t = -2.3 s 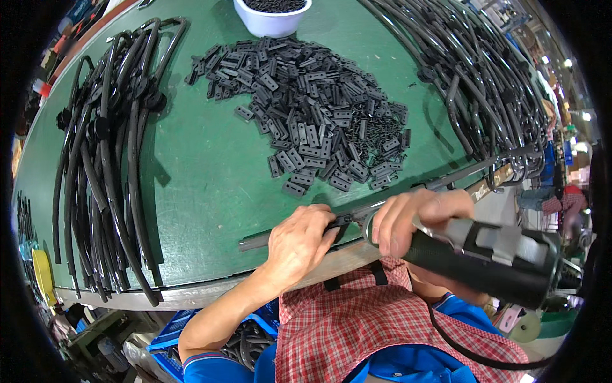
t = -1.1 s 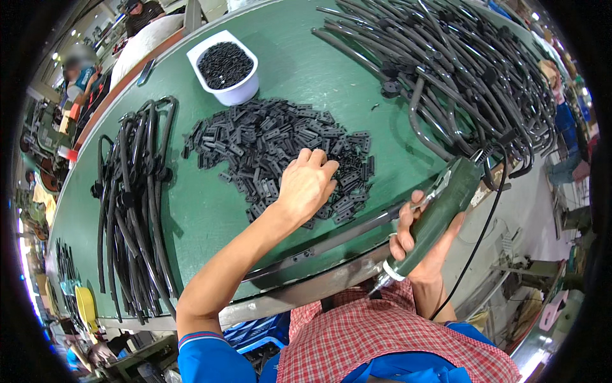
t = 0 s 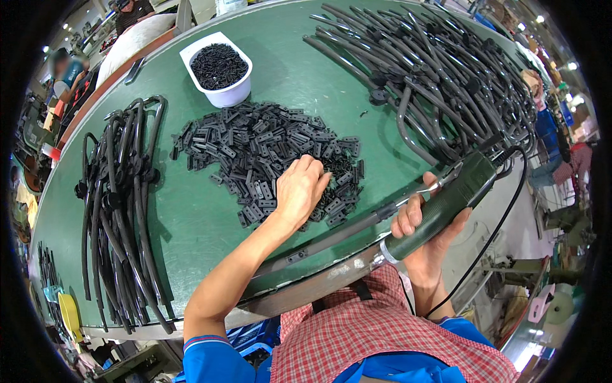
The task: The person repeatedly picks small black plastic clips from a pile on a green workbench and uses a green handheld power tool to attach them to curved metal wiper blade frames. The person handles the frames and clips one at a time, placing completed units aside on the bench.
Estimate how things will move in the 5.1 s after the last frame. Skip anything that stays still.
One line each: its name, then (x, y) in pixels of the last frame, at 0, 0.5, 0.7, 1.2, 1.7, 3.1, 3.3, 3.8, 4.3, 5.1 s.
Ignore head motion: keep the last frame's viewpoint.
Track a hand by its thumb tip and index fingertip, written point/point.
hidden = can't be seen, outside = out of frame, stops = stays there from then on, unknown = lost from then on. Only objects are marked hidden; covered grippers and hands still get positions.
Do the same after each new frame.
green electric screwdriver: (443, 207) (460, 223) (467, 225) (446, 219) (322, 268) (426, 234) (440, 234) (442, 218) (439, 216) (443, 224)
curved dark metal tube with joint: (368, 220) (368, 220) (368, 220) (355, 221) (325, 230) (350, 201) (232, 149) (146, 170) (152, 175) (152, 175)
small black plastic clip: (296, 257) (294, 250) (293, 247) (291, 241) (296, 242) (269, 242) hidden hidden hidden hidden
small black screw: hidden (335, 237) (341, 241) (323, 262) hidden hidden hidden hidden hidden hidden
left hand: (327, 176)/(319, 174) (325, 234)/(332, 227) (329, 239)/(339, 233) (280, 254)/(279, 234) (290, 253)/(287, 237) (267, 257)/(265, 235) (204, 243)/(194, 226) (143, 208)/(134, 197) (353, 68)/(362, 58) (340, 241)/(341, 225)
right hand: (479, 214)/(425, 174) (510, 253)/(459, 163) (514, 251)/(476, 168) (501, 228)/(451, 163) (321, 289)/(300, 226) (464, 235)/(410, 217) (463, 231)/(423, 216) (459, 217)/(426, 203) (456, 219)/(426, 202) (464, 221)/(434, 203)

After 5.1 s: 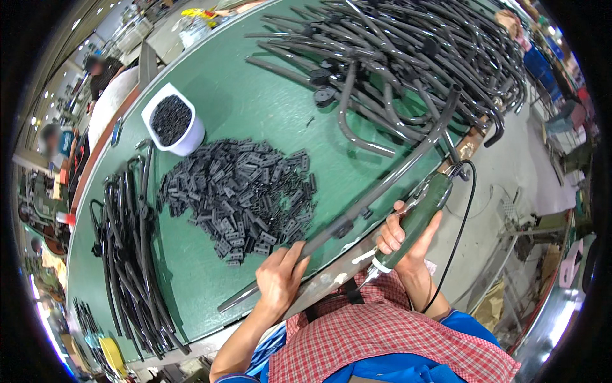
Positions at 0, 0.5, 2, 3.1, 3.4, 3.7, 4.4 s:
green electric screwdriver: (414, 222) (399, 222) (485, 181) (427, 233) (388, 267) (404, 242) (368, 223)
small black screw: hidden hidden hidden hidden (308, 275) (311, 281) (317, 300)
left hand: (304, 260)/(300, 245) (290, 234)/(290, 217) (285, 188)/(282, 183) (310, 272)/(317, 262) (297, 274)/(307, 268) (298, 281)/(313, 271) (256, 278)/(255, 268)
right hand: (443, 211)/(396, 202) (429, 212)/(375, 200) (498, 177)/(482, 169) (499, 245)/(432, 174) (463, 283)/(373, 220) (477, 240)/(407, 189) (401, 200)/(343, 195)

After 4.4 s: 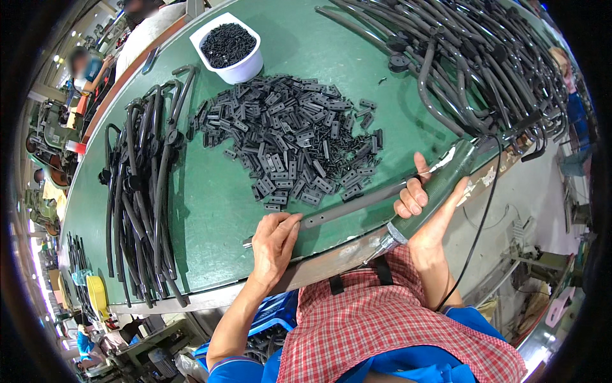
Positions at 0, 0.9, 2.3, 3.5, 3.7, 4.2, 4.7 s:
green electric screwdriver: (435, 191) (434, 193) (415, 232) (434, 187) (459, 205) (468, 196) (449, 224)
small black plastic clip: hidden (304, 158) (326, 235) (322, 233) (322, 233) (322, 233) hidden
small black screw: (364, 262) (376, 259) (307, 234) hidden hidden hidden hidden
small black screw: hidden hidden hidden hidden hidden (318, 186) (323, 222)
left hand: (296, 228)/(298, 217) (310, 165)/(312, 148) (325, 245)/(319, 234) (325, 171)/(326, 161) (338, 159)/(338, 153) (313, 184)/(318, 179) (311, 220)/(317, 213)
right hand: (468, 178)/(419, 156) (466, 181)/(414, 158) (475, 270)/(387, 179) (477, 188)/(416, 156) (490, 225)/(435, 162) (513, 241)/(460, 112) (512, 288)/(461, 121)

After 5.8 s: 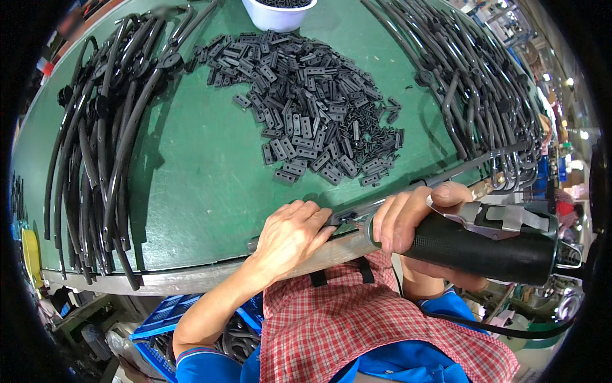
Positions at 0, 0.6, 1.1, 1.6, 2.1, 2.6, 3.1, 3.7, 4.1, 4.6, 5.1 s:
green electric screwdriver: (469, 242) (466, 184) (449, 199) (446, 196) (449, 191) (447, 188) (446, 185) (499, 257) (492, 253) (461, 197) (462, 203)
curved dark metal tube with joint: (375, 204) (387, 197) (120, 66) hidden hidden hidden hidden hidden hidden hidden hidden
curved dark metal tube with joint: hidden hidden hidden hidden hidden hidden hidden (474, 181) (481, 164) (406, 192) (405, 197)
curved dark metal tube with joint: hidden hidden hidden (440, 49) (440, 49) (446, 46) (436, 46) (401, 57) stops
left hand: (331, 231)/(327, 213) (327, 232)/(339, 205) (118, 168)/(103, 142) (240, 27)/(229, 23) (461, 64)/(454, 58) (468, 36)/(462, 38) (448, 35)/(444, 39) (452, 116)/(473, 112) (453, 171)/(468, 145) (414, 199)/(409, 178) (371, 127)/(366, 122)
right hand: (468, 251)/(437, 191) (505, 197)/(467, 138) (470, 199)/(441, 176) (462, 202)/(443, 176) (464, 195)/(438, 168) (462, 193)/(440, 167) (463, 190)/(443, 165) (503, 265)/(511, 234) (505, 258)/(508, 231) (485, 199)/(453, 164) (482, 205)/(452, 171)

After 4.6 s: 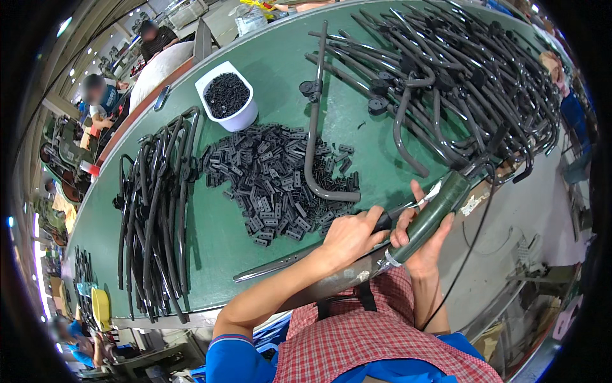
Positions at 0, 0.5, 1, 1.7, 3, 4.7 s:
green electric screwdriver: (428, 217) (432, 223) (438, 219) (430, 234) (450, 234) (280, 306)
small black plastic clip: hidden hidden hidden hidden (271, 162) (290, 263)
small black screw: hidden hidden hidden (327, 255) (341, 286) hidden
left hand: (382, 233)/(373, 215) (328, 180)/(325, 177) (323, 199)/(321, 199) (317, 250)/(329, 247) (280, 167)/(273, 161) (305, 273)/(301, 264)
right hand: (457, 210)/(414, 185) (458, 217)/(415, 192) (481, 238)/(423, 174) (487, 264)/(433, 171) (495, 239)/(450, 195) (252, 283)/(260, 283)

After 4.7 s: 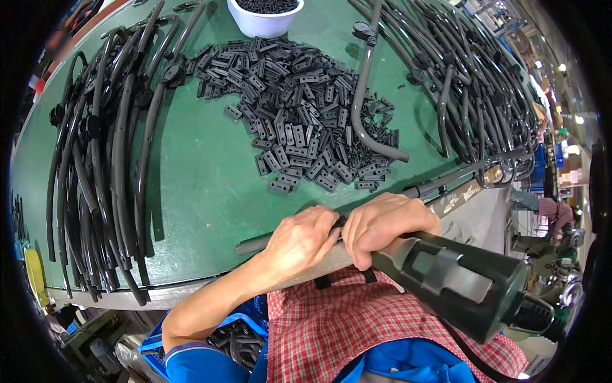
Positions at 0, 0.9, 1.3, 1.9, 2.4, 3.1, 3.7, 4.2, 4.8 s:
green electric screwdriver: (445, 278) (471, 231) (513, 238) (513, 235) (502, 218) (438, 239) (455, 202) (426, 193) (417, 191)
curved dark metal tube with joint: (397, 196) (382, 196) (382, 196) (382, 196) (382, 196) (354, 202) (385, 180) (101, 104) hidden
curved dark metal tube with joint: (366, 62) (366, 62) (366, 62) (366, 62) (366, 62) (366, 62) (366, 62) (366, 62) (337, 57)
small black plastic clip: (339, 221) (356, 223) (356, 223) (356, 223) (356, 223) (334, 215) (330, 203) hidden hidden
small black screw: hidden hidden hidden (365, 234) (389, 234) hidden hidden hidden hidden
left hand: (337, 234)/(332, 222) (345, 159)/(344, 151) (352, 140)/(344, 136) (356, 234)/(362, 225) (330, 227)/(331, 191) (324, 228)/(323, 209) (315, 221)/(321, 197) (87, 193)/(78, 177) (370, 15)/(361, 18)
right hand: (374, 254)/(359, 252) (482, 256)/(451, 211) (522, 274)/(512, 206) (537, 268)/(536, 190) (532, 244)/(521, 169) (443, 237)/(387, 210) (489, 200)/(450, 170) (449, 192)/(412, 178) (438, 190)/(402, 180)

